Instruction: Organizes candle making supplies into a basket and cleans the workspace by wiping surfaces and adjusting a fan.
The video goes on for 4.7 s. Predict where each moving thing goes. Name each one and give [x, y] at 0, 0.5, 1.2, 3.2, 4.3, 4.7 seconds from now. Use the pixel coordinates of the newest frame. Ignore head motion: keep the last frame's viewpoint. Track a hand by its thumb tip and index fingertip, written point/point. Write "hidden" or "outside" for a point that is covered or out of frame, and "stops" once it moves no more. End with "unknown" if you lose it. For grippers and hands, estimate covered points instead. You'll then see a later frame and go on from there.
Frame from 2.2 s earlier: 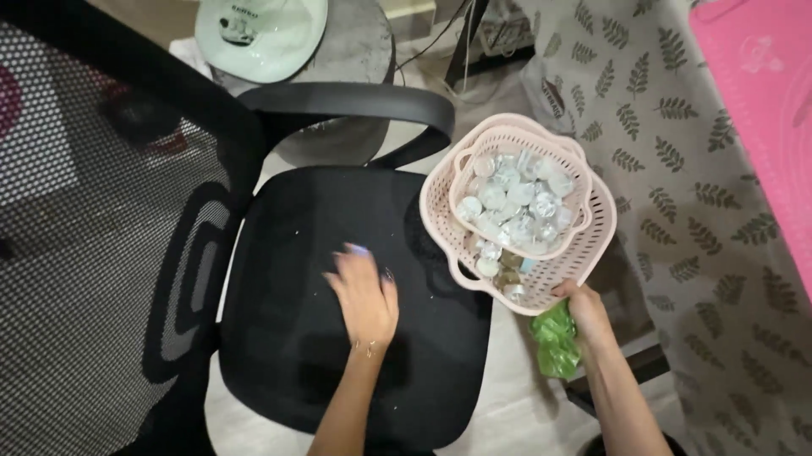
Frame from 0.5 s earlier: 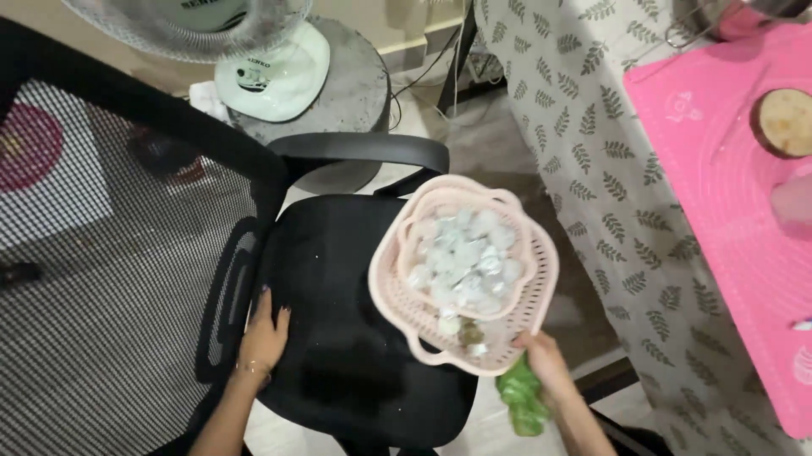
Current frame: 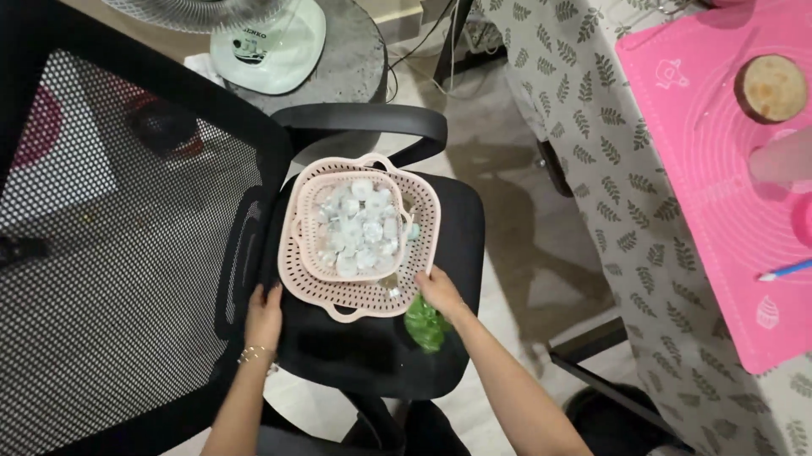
nested pink baskets of tealight cups: [359, 237] [381, 210] [381, 210] [381, 210] [381, 210] [396, 202]
crumpled green plastic bag: [426, 323] [478, 292] [502, 219] [496, 251] [403, 327] [373, 322]
black mesh office chair: [285, 279] [297, 250] stops
left hand: [279, 287]/[265, 287] [491, 280]/[473, 259] [502, 206]/[492, 196] [492, 258]/[475, 241] [394, 300]/[390, 296] [367, 290]/[362, 288]
right hand: [418, 275]/[413, 270] [490, 257]/[476, 259] [577, 102]/[569, 102] [496, 149]/[493, 136] [435, 235]/[445, 227] [450, 258]/[437, 251]

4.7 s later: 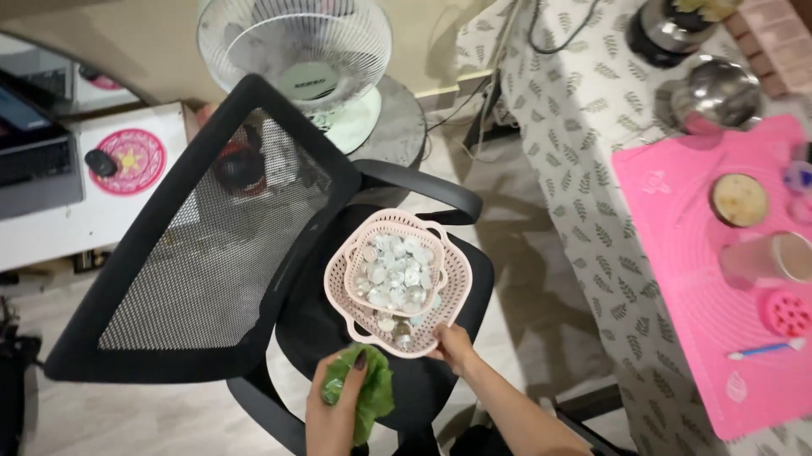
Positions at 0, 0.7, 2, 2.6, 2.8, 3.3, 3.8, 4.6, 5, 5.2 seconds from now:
nested pink baskets of tealight cups: [397, 281] [531, 296] [758, 300] [755, 276] [752, 277] [724, 255] [671, 212] [664, 191] [671, 187] [678, 175]
crumpled green plastic bag: [362, 388] [420, 363] [445, 236] [499, 264] [502, 266] [481, 263] [486, 235] [483, 232] stops
black mesh office chair: [304, 285] [304, 285] [413, 244] [427, 259] [423, 257] [401, 294] [393, 312] [405, 305] [408, 317] [408, 326]
left hand: [361, 363]/[358, 359] [424, 330]/[410, 321] [441, 208]/[437, 204] [493, 229]/[480, 226] [495, 230]/[480, 228] [472, 231]/[462, 223] [479, 203]/[465, 192] [473, 204]/[459, 194] [467, 204]/[457, 195] [464, 208]/[453, 198]
right hand: [436, 332]/[428, 323] [558, 377]/[546, 367] [792, 384]/[759, 363] [786, 366]/[756, 353] [783, 362]/[755, 353] [768, 336]/[743, 334] [730, 289]/[708, 289] [733, 262]/[712, 267] [741, 258]/[721, 266] [745, 254]/[722, 256]

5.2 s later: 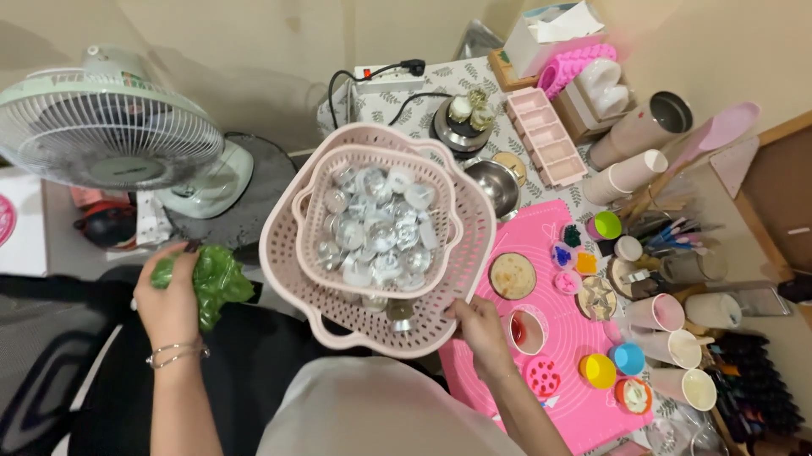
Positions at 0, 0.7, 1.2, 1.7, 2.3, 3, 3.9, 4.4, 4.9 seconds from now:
nested pink baskets of tealight cups: [378, 238] [368, 224] [346, 228] [362, 223] [331, 204] [333, 209] [325, 212] [316, 218] [318, 220]
crumpled green plastic bag: [211, 281] [180, 295] [136, 259] [104, 200] [98, 221] [106, 214] [114, 238] [119, 231] [110, 231]
black mesh office chair: [133, 374] [98, 398] [146, 366] stops
pale green electric fan: [121, 137] [121, 137] [121, 137] [131, 174] [109, 190] [105, 184] [116, 202] stops
left hand: [190, 255]/[186, 245] [154, 274]/[150, 268] [112, 221]/[95, 234] [122, 167]/[104, 154] [138, 194]/[132, 193] [133, 185]/[132, 178] [148, 216]/[152, 208] [152, 214]/[153, 204] [151, 200]/[148, 206]
right hand: [454, 308]/[444, 311] [446, 290]/[439, 291] [427, 280]/[418, 285] [414, 283]/[406, 281] [386, 265]/[381, 266] [388, 268]/[381, 274] [385, 267]/[380, 275] [376, 271]/[370, 280] [376, 270]/[369, 282]

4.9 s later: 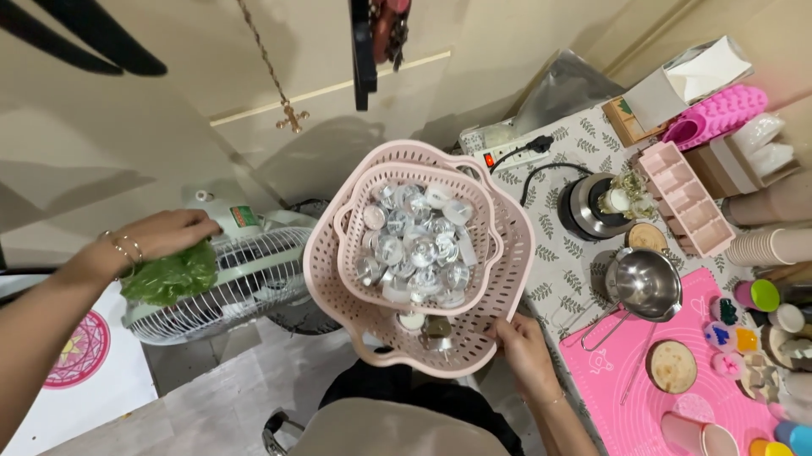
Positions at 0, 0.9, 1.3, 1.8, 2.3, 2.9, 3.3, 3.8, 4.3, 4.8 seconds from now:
nested pink baskets of tealight cups: [419, 258] [435, 286] [414, 305] [415, 307] [400, 287] [346, 269] [317, 229] [325, 219] [322, 232] [327, 235]
crumpled green plastic bag: [173, 275] [35, 392] [25, 400] [89, 358] [91, 350] [63, 389] [46, 391] [88, 337] [85, 322] [81, 306]
pale green electric fan: [226, 272] [153, 325] [122, 351] [152, 325] [169, 307] [142, 324] [129, 314] [158, 275] [174, 272] [172, 257]
left hand: [217, 235]/[209, 238] [94, 331]/[80, 331] [98, 343]/[80, 340] [142, 309]/[125, 305] [142, 300]/[126, 302] [120, 332]/[101, 330] [101, 319]/[89, 320] [103, 307]/[86, 308] [105, 302]/[89, 302] [105, 277]/[87, 281]
right hand: [499, 323]/[490, 336] [509, 337]/[503, 346] [493, 353]/[486, 367] [490, 361]/[480, 366] [479, 336]/[468, 341] [413, 324]/[407, 333] [361, 290]/[353, 289] [341, 266]/[337, 267] [331, 276]/[332, 275] [336, 283]/[340, 288]

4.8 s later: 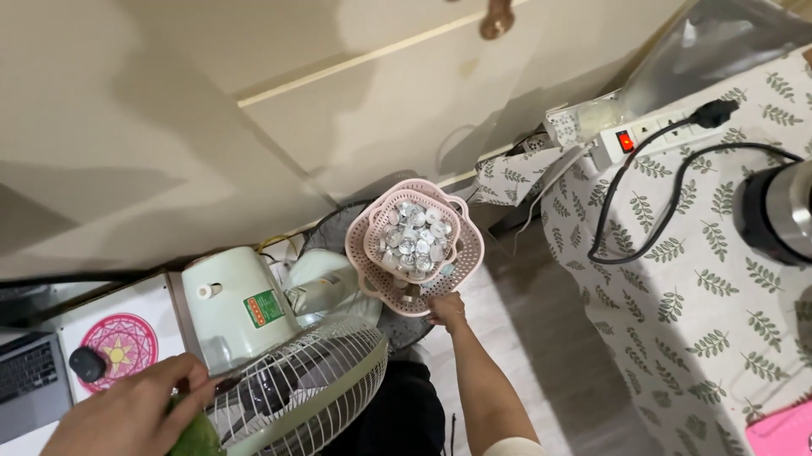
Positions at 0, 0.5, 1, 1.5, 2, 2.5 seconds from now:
crumpled green plastic bag: [193, 433] [195, 453] outside [192, 449] [125, 442] [190, 451]
pale green electric fan: [273, 355] [278, 365] [267, 364] [239, 375] [235, 388] [251, 378]
left hand: [209, 392]/[192, 395] [210, 396]/[192, 398] [213, 389]/[198, 391] [224, 371]/[214, 369] [154, 379]/[171, 364] [201, 440]/[230, 431]
right hand: [428, 301]/[432, 304] [429, 299]/[429, 306] [416, 295]/[432, 288] [338, 399]/[342, 351] outside/[198, 428] outside/[165, 455]

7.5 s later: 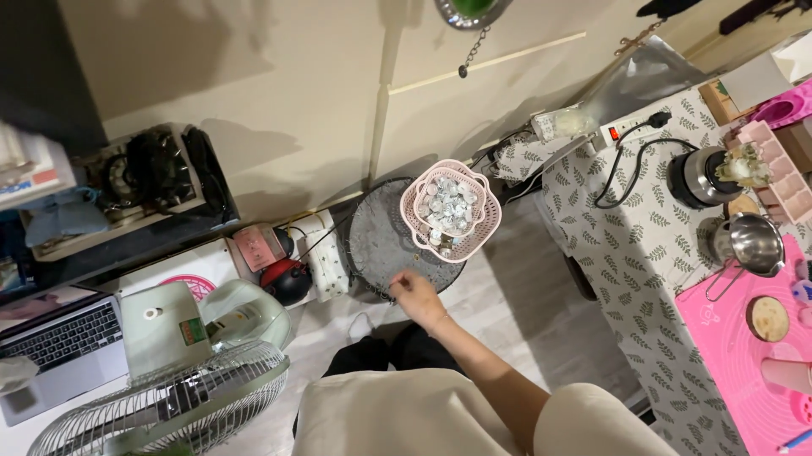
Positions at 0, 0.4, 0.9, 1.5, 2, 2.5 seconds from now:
crumpled green plastic bag: hidden [270, 347] [524, 206] [575, 225] [612, 203] [617, 197]
right hand: [395, 287]/[394, 284] [386, 287]/[381, 286] [513, 203]/[509, 178] [606, 201]/[571, 190] [590, 181]/[570, 180] [623, 193]/[600, 174]

